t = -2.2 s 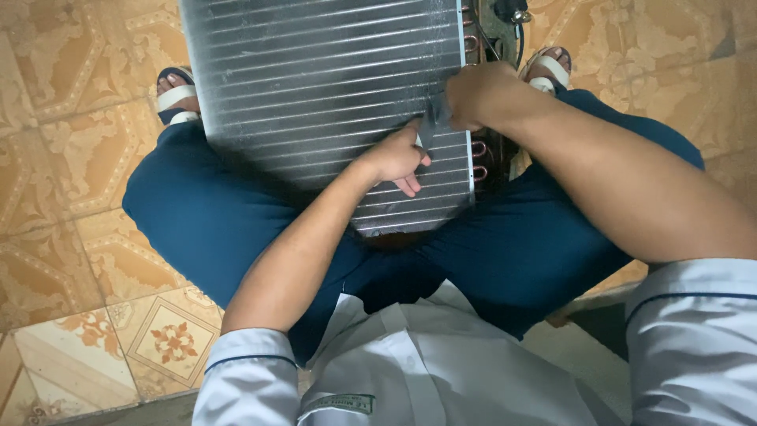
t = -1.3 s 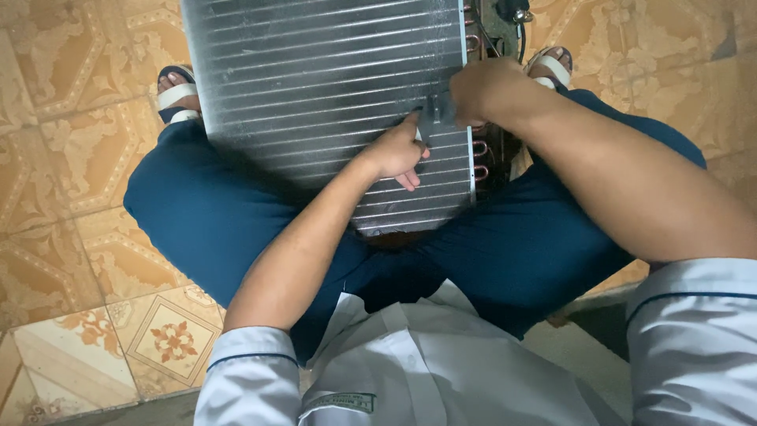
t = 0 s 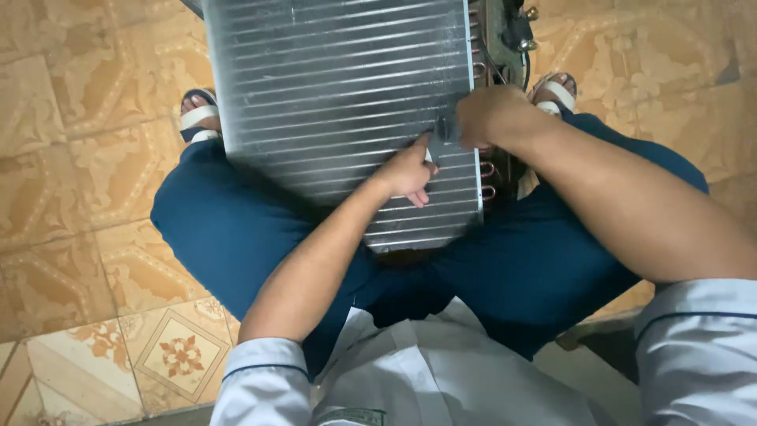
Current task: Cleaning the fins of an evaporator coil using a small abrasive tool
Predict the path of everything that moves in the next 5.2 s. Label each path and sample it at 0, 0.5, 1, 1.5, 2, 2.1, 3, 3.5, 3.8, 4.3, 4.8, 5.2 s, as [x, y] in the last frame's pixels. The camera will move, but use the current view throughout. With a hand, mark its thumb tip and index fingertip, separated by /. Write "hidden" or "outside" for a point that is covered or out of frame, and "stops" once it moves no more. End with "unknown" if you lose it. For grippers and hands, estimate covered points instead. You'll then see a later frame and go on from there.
small gray abrasive tool: [444, 131] [444, 133] [443, 125] [438, 121] [443, 125] [442, 124] [445, 130] [442, 128] [444, 124] [437, 115] [441, 119] [443, 120]
left hand: [433, 166]/[429, 137] [428, 163]/[429, 138] [423, 159]/[422, 131] [415, 156]/[417, 121] [427, 161]/[426, 130] [429, 164]/[430, 133] [421, 162]/[435, 137] [423, 158]/[433, 130] [421, 158]/[428, 123] [411, 154]/[418, 117] [412, 154]/[424, 121] [425, 154]/[424, 125]
right hand: [479, 133]/[487, 135] [482, 132]/[489, 136] [475, 134]/[486, 134] [474, 138]/[485, 124] [485, 132]/[487, 129] [484, 132]/[487, 131] [481, 141]/[491, 134] [481, 141]/[489, 133] [477, 138]/[487, 121] [479, 122]/[487, 115] [482, 129]/[487, 120] [479, 129]/[489, 125]

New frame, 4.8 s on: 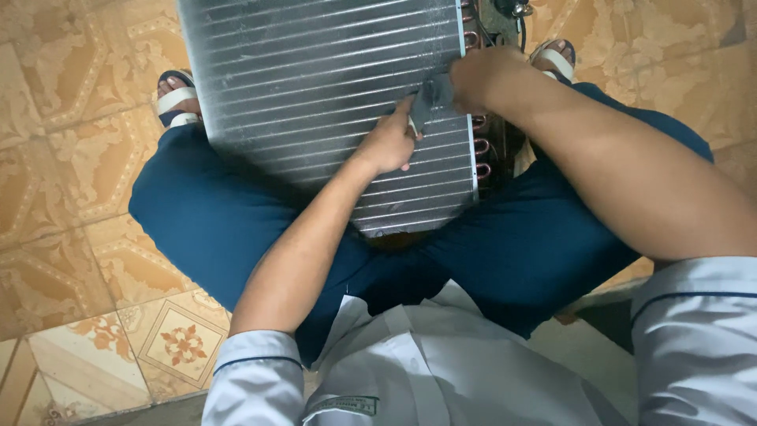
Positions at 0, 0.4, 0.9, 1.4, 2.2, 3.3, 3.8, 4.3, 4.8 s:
left hand: [403, 134]/[414, 99] [416, 134]/[415, 103] [413, 136]/[413, 105] [409, 134]/[417, 102] [414, 131]/[416, 103] [412, 129]/[421, 98] [402, 122]/[410, 85] [374, 150]/[384, 101] [381, 146]/[383, 132]
right hand: [475, 104]/[481, 95] [472, 105]/[483, 100] [460, 103]/[478, 97] [475, 108]/[482, 104] [466, 101]/[474, 106] [456, 111]/[471, 93] [459, 100]/[469, 79] [473, 105]/[469, 82] [468, 113]/[459, 81]

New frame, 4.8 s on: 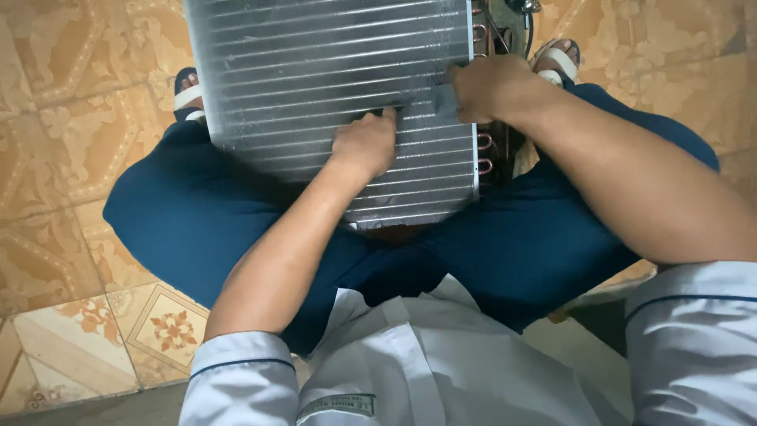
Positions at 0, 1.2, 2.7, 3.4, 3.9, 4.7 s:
left hand: [380, 141]/[383, 127] [403, 138]/[408, 115] [407, 132]/[422, 123] [402, 130]/[407, 113] [402, 129]/[409, 117] [403, 136]/[412, 123]
right hand: [469, 111]/[462, 78] [484, 112]/[479, 108] [458, 118]/[462, 98] [478, 108]/[479, 105] [476, 110]/[483, 111] [472, 112]/[480, 113]

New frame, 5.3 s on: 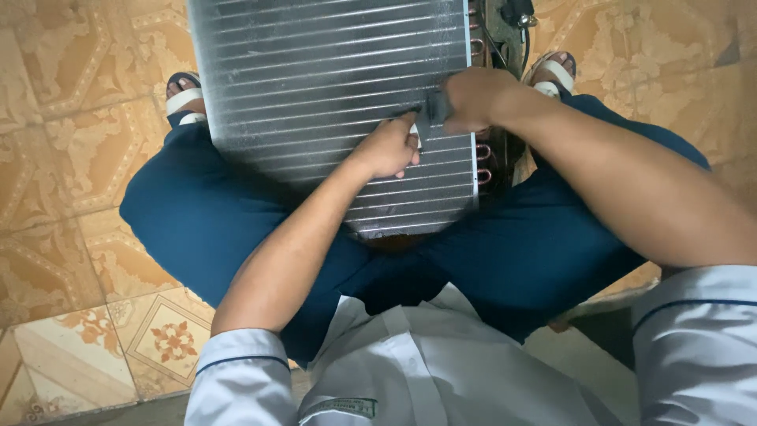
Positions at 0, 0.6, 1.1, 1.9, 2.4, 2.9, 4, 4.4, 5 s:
small gray abrasive tool: [434, 109] [430, 97] [430, 100] [428, 101] [426, 109] [424, 109] [426, 77] [424, 92] [426, 94]
left hand: [410, 138]/[418, 122] [400, 131]/[407, 109] [401, 138]/[405, 114] [401, 138]/[407, 118] [406, 136]/[405, 119] [403, 135]/[403, 120] [393, 117]/[394, 82] [394, 122]/[397, 106] [397, 128]/[402, 110]
right hand: [460, 128]/[474, 117] [475, 103]/[485, 99] [470, 105]/[471, 100] [464, 109]/[470, 102] [463, 118]/[475, 121] [454, 118]/[468, 118] [456, 97]/[451, 71] [447, 109]/[477, 100] [454, 96]/[461, 85]

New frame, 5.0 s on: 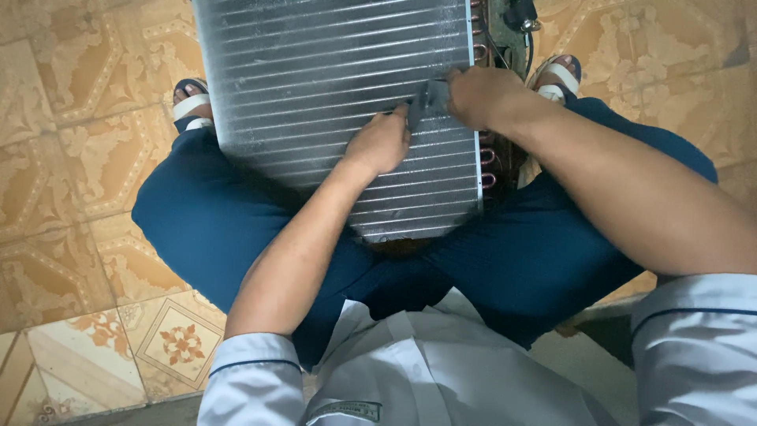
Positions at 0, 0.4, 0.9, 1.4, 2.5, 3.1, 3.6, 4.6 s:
small gray abrasive tool: [429, 99] [430, 99] [429, 101] [428, 105] [429, 117] [432, 118] [435, 118] [429, 106]
left hand: [401, 133]/[406, 115] [404, 133]/[406, 108] [409, 134]/[409, 116] [407, 134]/[408, 122] [407, 140]/[413, 146] [409, 148]/[419, 142] [414, 143]/[428, 140] [400, 129]/[416, 116]
right hand: [458, 101]/[465, 90] [463, 98]/[470, 93] [457, 106]/[470, 105] [452, 111]/[471, 116] [457, 116]/[470, 119] [457, 118]/[469, 119] [451, 124]/[466, 114] [469, 105]/[471, 93]

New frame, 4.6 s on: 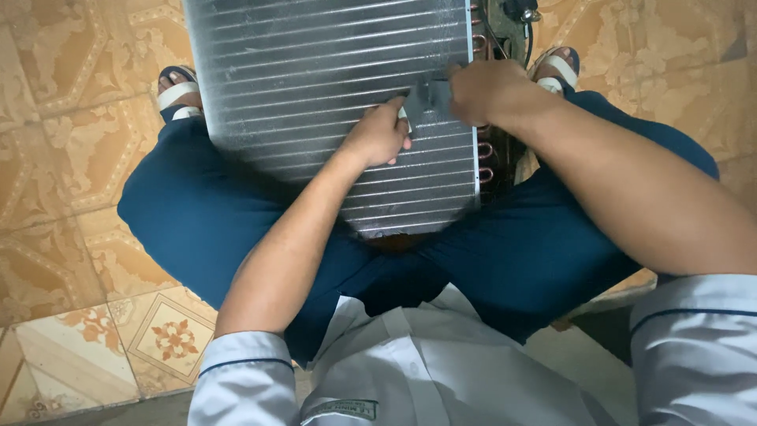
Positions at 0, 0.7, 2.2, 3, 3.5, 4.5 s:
left hand: [398, 123]/[414, 110] [391, 121]/[393, 97] [397, 130]/[396, 108] [397, 131]/[397, 109] [399, 132]/[399, 119] [395, 125]/[398, 111]
right hand: [467, 98]/[470, 86] [472, 93]/[472, 85] [461, 112]/[477, 111] [460, 117]/[475, 109] [453, 120]/[461, 98] [457, 119]/[460, 90]

